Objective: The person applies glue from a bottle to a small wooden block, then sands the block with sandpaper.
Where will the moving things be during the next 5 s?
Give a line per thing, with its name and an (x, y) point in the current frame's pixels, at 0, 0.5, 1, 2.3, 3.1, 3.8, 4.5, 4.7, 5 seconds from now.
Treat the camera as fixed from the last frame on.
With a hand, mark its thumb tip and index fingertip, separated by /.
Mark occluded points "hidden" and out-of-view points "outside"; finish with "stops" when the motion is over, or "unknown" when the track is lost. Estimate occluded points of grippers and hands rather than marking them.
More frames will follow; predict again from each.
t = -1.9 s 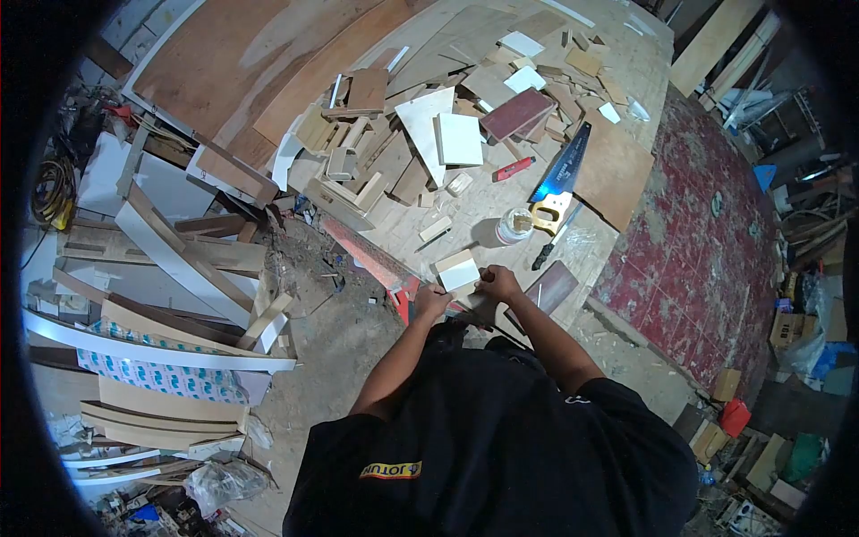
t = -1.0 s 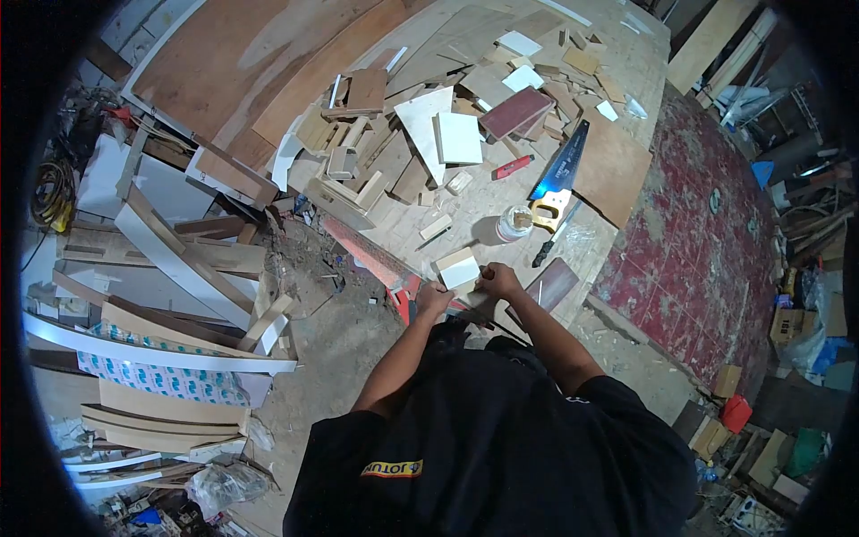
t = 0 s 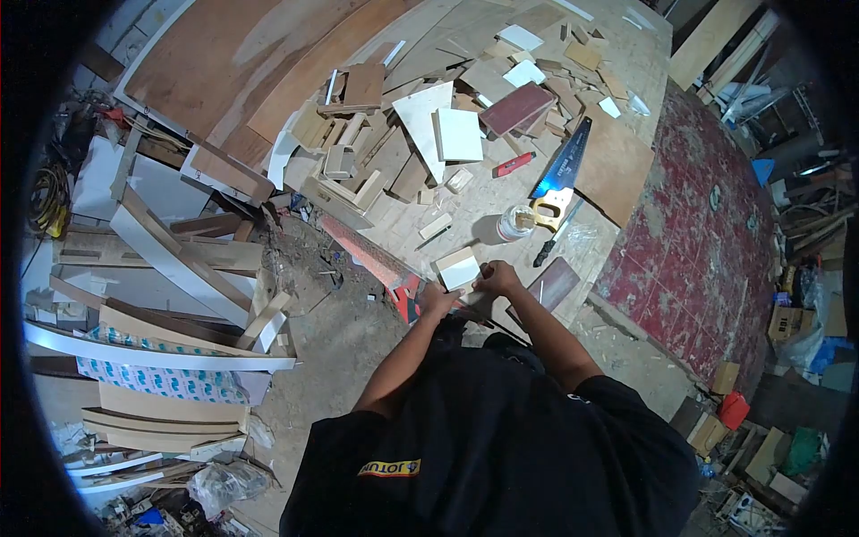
small wooden block with white face: (459, 271) (459, 271) (459, 270) (464, 277) (467, 278) (492, 239) (529, 240) stops
thin wooden stick: (541, 290) (541, 290) (541, 290) (541, 290) (537, 295) (552, 273) (570, 268) stops
left hand: (464, 289)/(447, 302) (462, 293)/(447, 295) (462, 294)/(448, 288) (459, 284)/(454, 264) (466, 287)/(456, 261) (486, 248)/(475, 221) (518, 245)/(507, 218) (522, 247)/(511, 219) (522, 251)/(512, 224)
right hand: (475, 286)/(484, 278) (476, 287)/(483, 278) (474, 286)/(485, 279) (509, 295)/(517, 289) (540, 300)/(546, 302) (559, 281)/(561, 276) (580, 272)/(585, 266) (577, 275)/(583, 267) (573, 280)/(583, 273)

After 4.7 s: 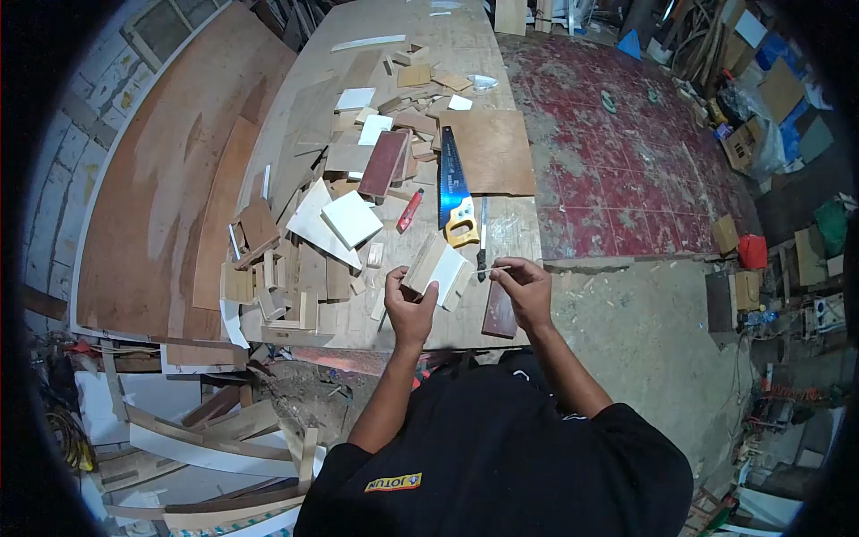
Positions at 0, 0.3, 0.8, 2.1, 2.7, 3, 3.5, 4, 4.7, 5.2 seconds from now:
thin wooden stick: (490, 270) (489, 274) (476, 280) (469, 271) (461, 280) (463, 274) (461, 284) (472, 277) stops
right hand: (496, 273)/(496, 263) (494, 280)/(498, 269) (482, 290)/(482, 286) (477, 280)/(477, 275) (469, 293)/(471, 288) (470, 290)/(471, 285) (467, 302)/(469, 297) (478, 292)/(481, 287) (481, 296)/(481, 289) (482, 288)/(483, 283)

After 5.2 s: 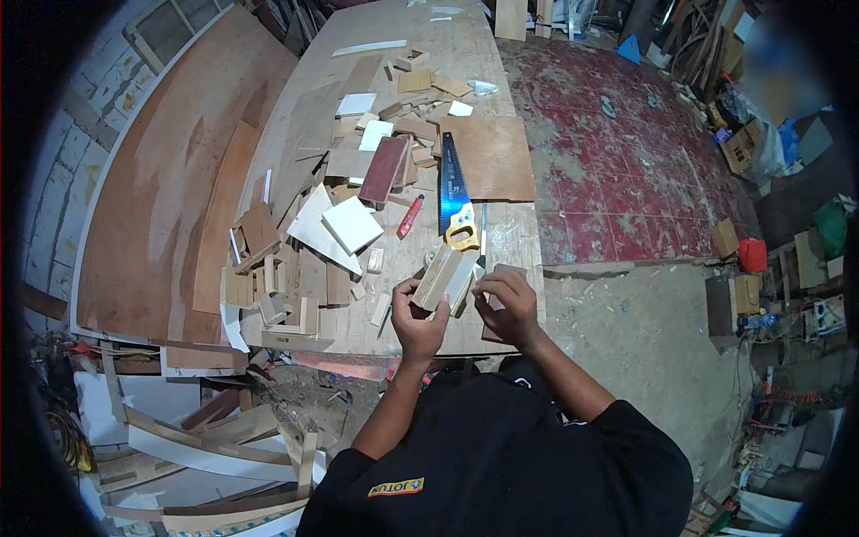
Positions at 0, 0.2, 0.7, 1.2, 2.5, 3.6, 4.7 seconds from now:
thin wooden stick: (475, 285) (467, 292) (477, 282) (478, 286) (469, 311) hidden hidden
right hand: (481, 295)/(483, 289) (473, 311)/(473, 303) (484, 294)/(485, 289) (484, 298)/(484, 292) (476, 324)/(478, 317) (468, 302)/(472, 301) (466, 299)/(470, 294)

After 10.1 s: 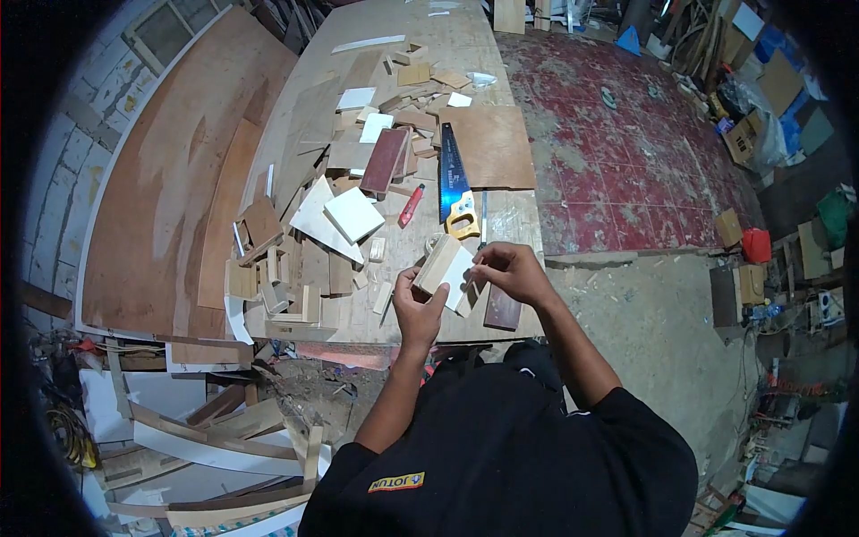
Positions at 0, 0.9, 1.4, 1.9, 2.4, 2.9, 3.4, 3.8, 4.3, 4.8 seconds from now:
right hand: (475, 269)/(475, 265) (467, 283)/(466, 278) (469, 273)/(468, 267) (468, 277)/(466, 272) (471, 269)/(471, 264) (471, 268)/(472, 266) (470, 270)/(471, 265) (473, 264)/(473, 260) (467, 268)/(470, 265) (458, 285)/(462, 277)

